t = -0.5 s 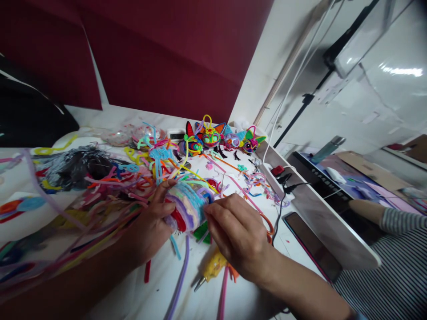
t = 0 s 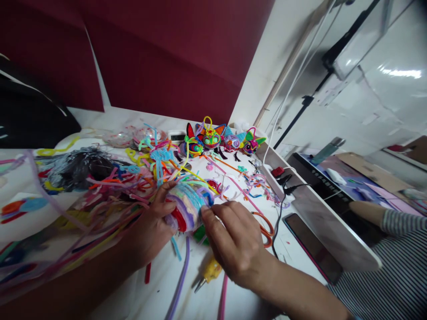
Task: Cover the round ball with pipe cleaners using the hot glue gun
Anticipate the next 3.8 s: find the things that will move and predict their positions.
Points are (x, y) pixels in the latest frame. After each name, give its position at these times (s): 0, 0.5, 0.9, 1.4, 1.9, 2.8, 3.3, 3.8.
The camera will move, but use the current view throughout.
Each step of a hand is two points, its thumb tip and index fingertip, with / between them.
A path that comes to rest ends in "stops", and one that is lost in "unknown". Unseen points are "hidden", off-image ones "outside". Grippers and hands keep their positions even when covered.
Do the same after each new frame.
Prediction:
ball wrapped in colorful pipe cleaners: (188, 205) (187, 209) (187, 213) (188, 216) (187, 217) (190, 215) (191, 212) (196, 219)
right hand: (208, 226)/(201, 213) (207, 219)/(209, 228) (208, 219)/(212, 223) (209, 224)/(200, 213) (209, 225)/(201, 213) (211, 226)/(201, 210) (213, 237)/(213, 199) (197, 246)/(209, 189)

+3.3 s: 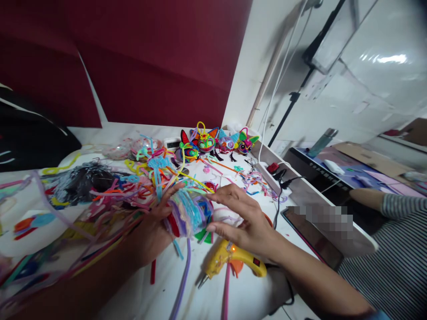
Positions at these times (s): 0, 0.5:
left hand: (173, 205)/(183, 185) (178, 202)/(193, 202)
right hand: (206, 233)/(204, 198) (194, 243)/(200, 189)

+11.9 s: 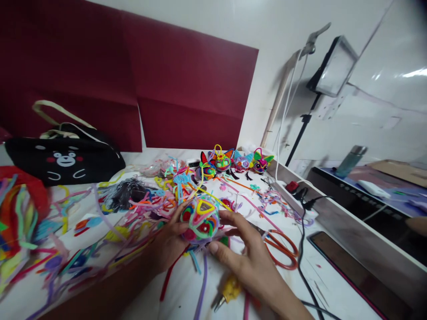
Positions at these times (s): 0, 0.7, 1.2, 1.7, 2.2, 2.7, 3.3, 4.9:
ball wrapped in colorful pipe cleaners: (199, 222) (199, 220) (205, 233) (197, 256) (199, 256) (198, 256) (194, 254) (192, 259)
yellow hot glue gun: (233, 286) (233, 286) (233, 286) (233, 286) (233, 286) (247, 274) (258, 249) (241, 274)
left hand: (187, 224)/(194, 197) (189, 213)/(198, 208) (195, 229)/(203, 215) unknown
right hand: (212, 244)/(216, 217) (240, 243)/(236, 235) (211, 252)/(215, 223) (209, 279)/(209, 248) (253, 261)/(242, 245) (273, 293)/(263, 283) (274, 275)/(269, 257) (248, 303)/(244, 272)

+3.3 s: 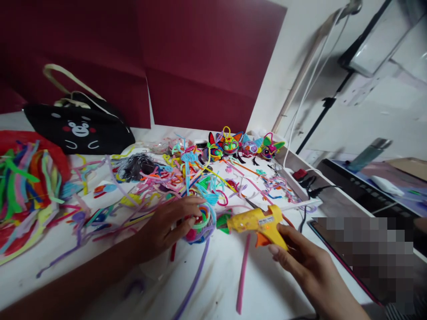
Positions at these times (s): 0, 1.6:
yellow hot glue gun: (259, 222) (239, 240)
right hand: (270, 246)/(267, 232) (244, 264)/(242, 242)

